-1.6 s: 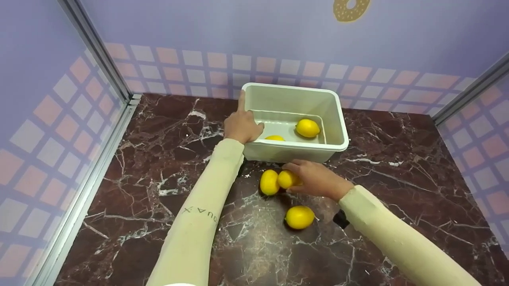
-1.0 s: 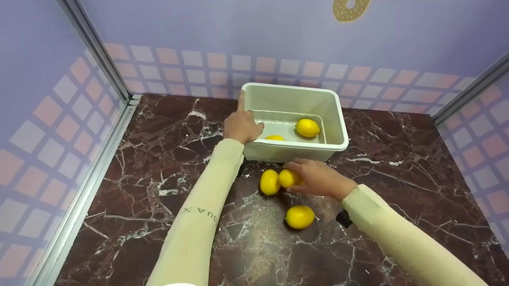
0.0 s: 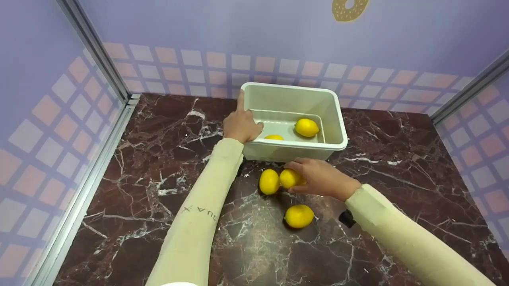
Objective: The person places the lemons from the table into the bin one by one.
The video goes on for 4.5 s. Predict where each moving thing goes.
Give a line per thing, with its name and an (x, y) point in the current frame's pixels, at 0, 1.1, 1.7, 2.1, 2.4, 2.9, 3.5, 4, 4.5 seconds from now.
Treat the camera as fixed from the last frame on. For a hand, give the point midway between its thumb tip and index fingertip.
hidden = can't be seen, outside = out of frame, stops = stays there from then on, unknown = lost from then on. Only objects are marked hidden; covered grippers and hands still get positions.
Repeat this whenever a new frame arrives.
yellow lemon: (291, 179) (292, 177) (292, 176) (293, 175) (292, 174) (294, 172) (293, 170) stops
right hand: (285, 177) (286, 175) (288, 176) (288, 175) (287, 173) (285, 172) (285, 170) stops

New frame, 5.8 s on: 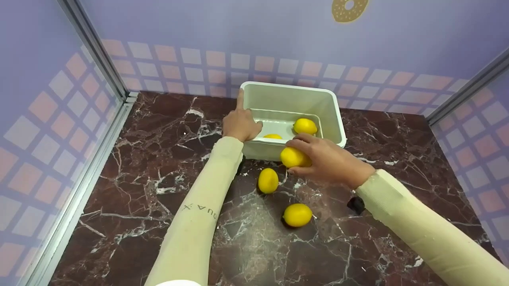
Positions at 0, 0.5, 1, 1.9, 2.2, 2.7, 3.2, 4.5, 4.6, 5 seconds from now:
yellow lemon: (294, 157) (295, 153) (295, 147) (296, 134) (297, 130) (297, 126) (297, 122) (293, 113) (292, 112) (292, 108)
right hand: (285, 156) (285, 150) (285, 144) (286, 132) (287, 128) (288, 123) (286, 120) (283, 112) stops

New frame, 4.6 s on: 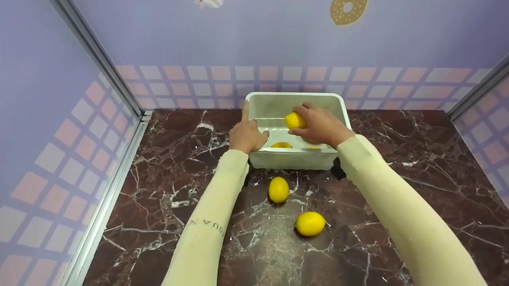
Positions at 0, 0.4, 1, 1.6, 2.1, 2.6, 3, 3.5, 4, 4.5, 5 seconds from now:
yellow lemon: (296, 121) (295, 117) (294, 112) (303, 144) stops
right hand: (288, 120) (287, 117) (286, 112) (291, 111) (291, 112) (293, 114) (295, 117) (297, 124) (295, 139) (297, 149) (300, 159)

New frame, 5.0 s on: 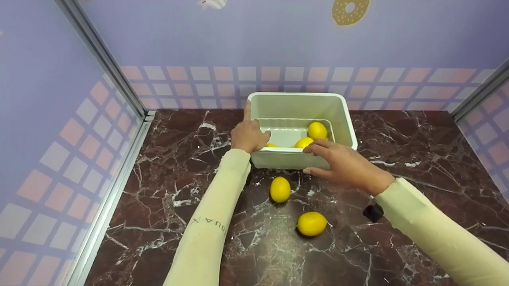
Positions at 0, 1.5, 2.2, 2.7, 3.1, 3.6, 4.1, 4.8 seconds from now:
yellow lemon: (312, 224) (312, 224) (312, 224) (310, 226) (310, 227) (310, 223) (310, 213) (309, 197)
right hand: (301, 159) (305, 190) (303, 208) (300, 219) (299, 225) (300, 223) (300, 212) (298, 194)

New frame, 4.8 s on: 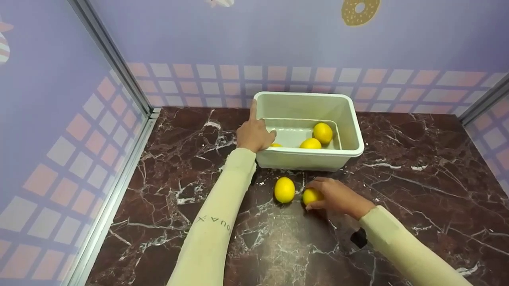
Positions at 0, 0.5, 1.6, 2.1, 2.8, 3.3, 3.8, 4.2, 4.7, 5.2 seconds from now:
yellow lemon: (314, 198) (311, 194) (310, 189) (310, 188) (309, 185) (308, 182) (309, 178) (310, 173) (311, 165) (312, 157)
right hand: (303, 195) (300, 191) (300, 187) (300, 186) (298, 184) (298, 181) (298, 178) (299, 171) (300, 163) (300, 155)

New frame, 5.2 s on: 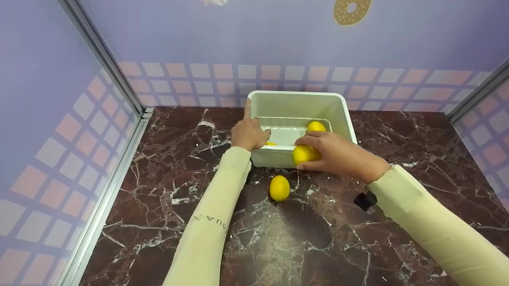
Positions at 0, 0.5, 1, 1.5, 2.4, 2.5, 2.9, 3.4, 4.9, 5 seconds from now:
yellow lemon: (306, 155) (306, 147) (304, 143) (303, 136) (300, 128) (300, 127) (298, 124) (296, 121) (296, 115) (296, 115)
right hand: (294, 154) (294, 146) (293, 141) (292, 135) (290, 127) (290, 126) (288, 123) (286, 121) (286, 114) (286, 114)

